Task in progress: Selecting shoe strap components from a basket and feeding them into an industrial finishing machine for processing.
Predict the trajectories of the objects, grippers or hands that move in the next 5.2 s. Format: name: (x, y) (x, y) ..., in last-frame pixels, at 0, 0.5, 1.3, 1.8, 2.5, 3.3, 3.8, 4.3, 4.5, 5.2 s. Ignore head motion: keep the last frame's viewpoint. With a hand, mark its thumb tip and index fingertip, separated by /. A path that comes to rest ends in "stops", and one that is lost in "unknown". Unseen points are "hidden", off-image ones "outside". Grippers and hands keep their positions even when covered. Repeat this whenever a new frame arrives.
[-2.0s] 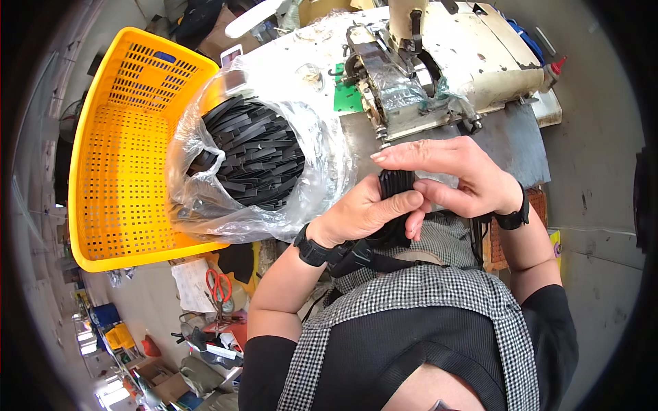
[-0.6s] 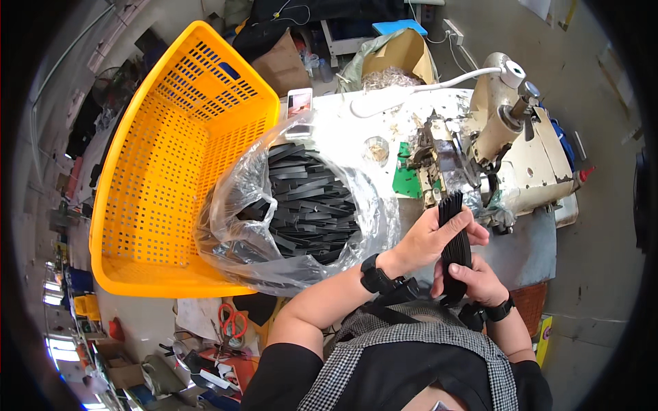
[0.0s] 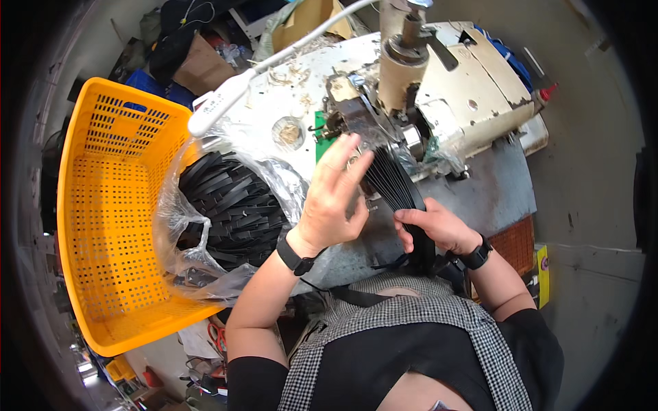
thick bundle of black straps: (411, 209) (421, 217) (424, 210) (424, 211) (426, 208) (424, 207) (425, 206) (427, 204) stops
left hand: (357, 196)/(370, 156) (392, 190)/(403, 171) (387, 179)/(404, 163) (385, 179)/(403, 164) (393, 175)/(409, 164) (392, 178)/(401, 166) stops
right hand: (397, 214)/(398, 228) (402, 220)/(404, 234) (408, 210)/(408, 225) (408, 208)/(407, 222) (413, 205)/(411, 221) (411, 203)/(408, 218) (412, 203)/(409, 217) (416, 198)/(412, 214) stops

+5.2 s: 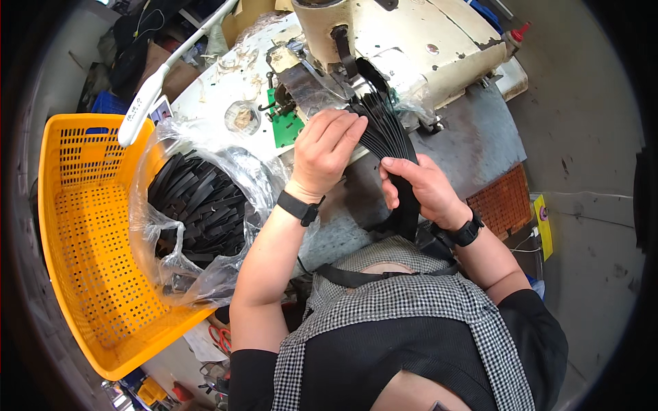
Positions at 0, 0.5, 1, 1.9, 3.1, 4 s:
thick bundle of black straps: (400, 160) (400, 160) (399, 159) (402, 159) (390, 175) (354, 174)
left hand: (353, 138)/(361, 122) (352, 136)/(359, 122) (345, 136)/(358, 121) (348, 134)/(358, 119) (411, 160)/(426, 169) (354, 151)/(368, 158)
right hand: (387, 157)/(385, 176) (387, 158)/(384, 176) (387, 156)/(384, 175) (390, 153)/(386, 172) (386, 208)/(377, 150) (378, 215)/(382, 198)

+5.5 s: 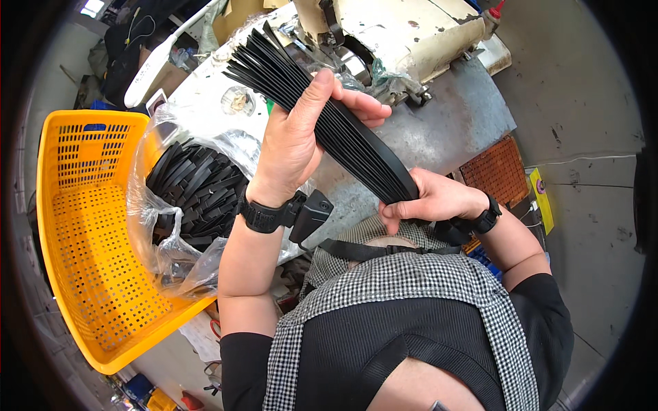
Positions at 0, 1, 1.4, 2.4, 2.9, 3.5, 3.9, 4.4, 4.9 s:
thick bundle of black straps: (344, 139) (350, 172) (370, 197) (372, 150) (373, 149) (384, 135) (385, 131) stops
left hand: (316, 70)/(341, 97) (219, 220)/(246, 117) (414, 166)/(410, 157) (358, 104)/(363, 85) (344, 137)/(358, 106) (337, 112)/(351, 90) (340, 109)/(352, 87) (346, 108)/(352, 89) (348, 108)/(353, 91)
right hand: (384, 212)/(387, 219) (410, 112)/(418, 109) (392, 139)/(399, 129) (364, 164)/(369, 183) (361, 154)/(369, 170) (368, 141)/(374, 157) (371, 136)/(375, 153) stops

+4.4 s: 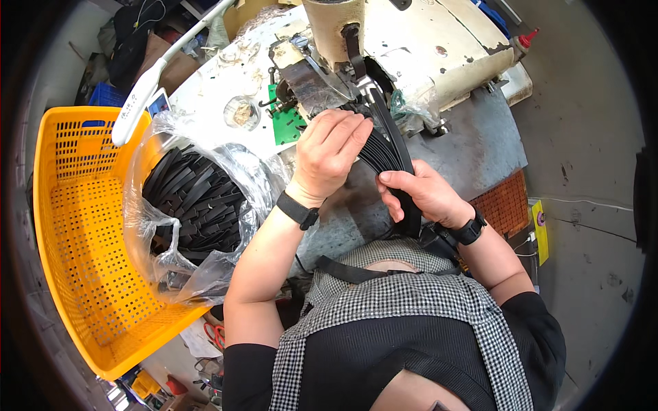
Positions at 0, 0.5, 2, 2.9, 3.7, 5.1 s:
left hand: (357, 142)/(366, 123) (359, 143)/(367, 125) (353, 143)/(362, 126) (354, 135)/(367, 119) (345, 142)/(362, 123) (342, 137)/(359, 121)
right hand: (382, 174)/(382, 190) (385, 175)/(383, 194) (389, 179)/(387, 198) (392, 175)/(389, 197) stops

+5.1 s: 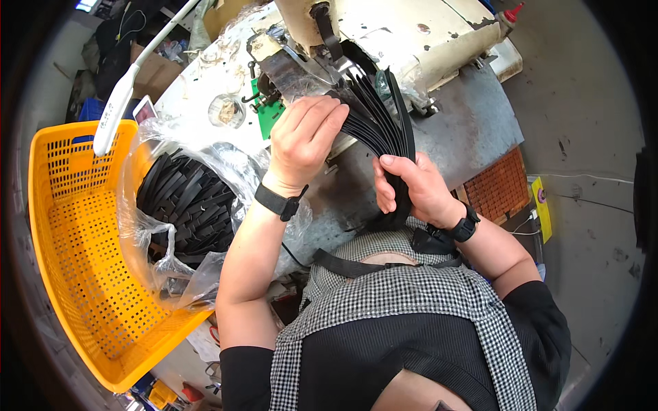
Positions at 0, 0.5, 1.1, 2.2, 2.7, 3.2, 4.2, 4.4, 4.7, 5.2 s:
thick bundle of black straps: (397, 157) (399, 157) (401, 158) (405, 158) (408, 159) (411, 157) (413, 158) (413, 159) (416, 157) (429, 159)
left hand: (328, 124)/(343, 106) (337, 123)/(346, 108) (341, 123)/(352, 109) (336, 120)/(347, 106) (337, 121)/(347, 108) (343, 118)/(351, 108) (336, 120)/(349, 106) (336, 122)/(349, 108) (340, 119)/(352, 106) (418, 138)/(399, 142)
right hand: (385, 155)/(380, 176) (386, 156)/(380, 177) (390, 158)/(384, 178) (391, 155)/(386, 176) (396, 155)/(389, 175) (399, 154)/(392, 174) (400, 154)/(393, 176) (402, 155)/(394, 176) (405, 154)/(396, 175) (437, 170)/(436, 196)

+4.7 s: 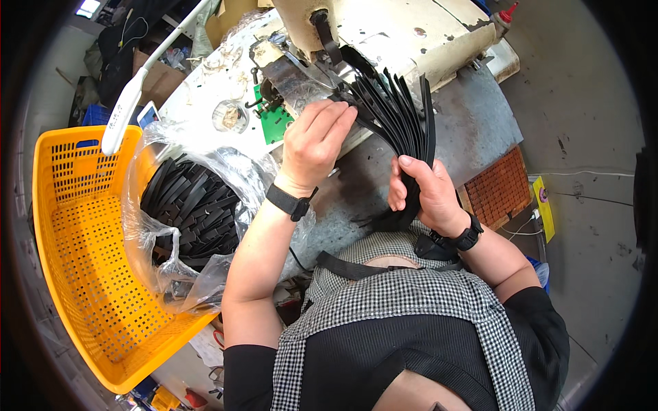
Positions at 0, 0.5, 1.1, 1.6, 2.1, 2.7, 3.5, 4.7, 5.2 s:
thick bundle of black straps: (415, 158) (427, 160) (470, 161) (546, 320) (506, 299) hidden hidden hidden hidden
left hand: (340, 124)/(352, 110) (416, 139)/(398, 144) (387, 180)/(377, 181) (357, 227)/(354, 231) (403, 228)/(393, 237) (361, 259)/(357, 263) (236, 270)/(227, 260) (210, 273)/(198, 268) (214, 268)/(199, 248)
right hand: (404, 156)/(396, 176) (435, 169)/(435, 195) (477, 168)/(470, 190) (554, 310)/(544, 313) (507, 296)/(501, 299) (559, 249)/(557, 247) (266, 242)/(270, 236) (221, 266)/(222, 251) (216, 260)/(228, 257)

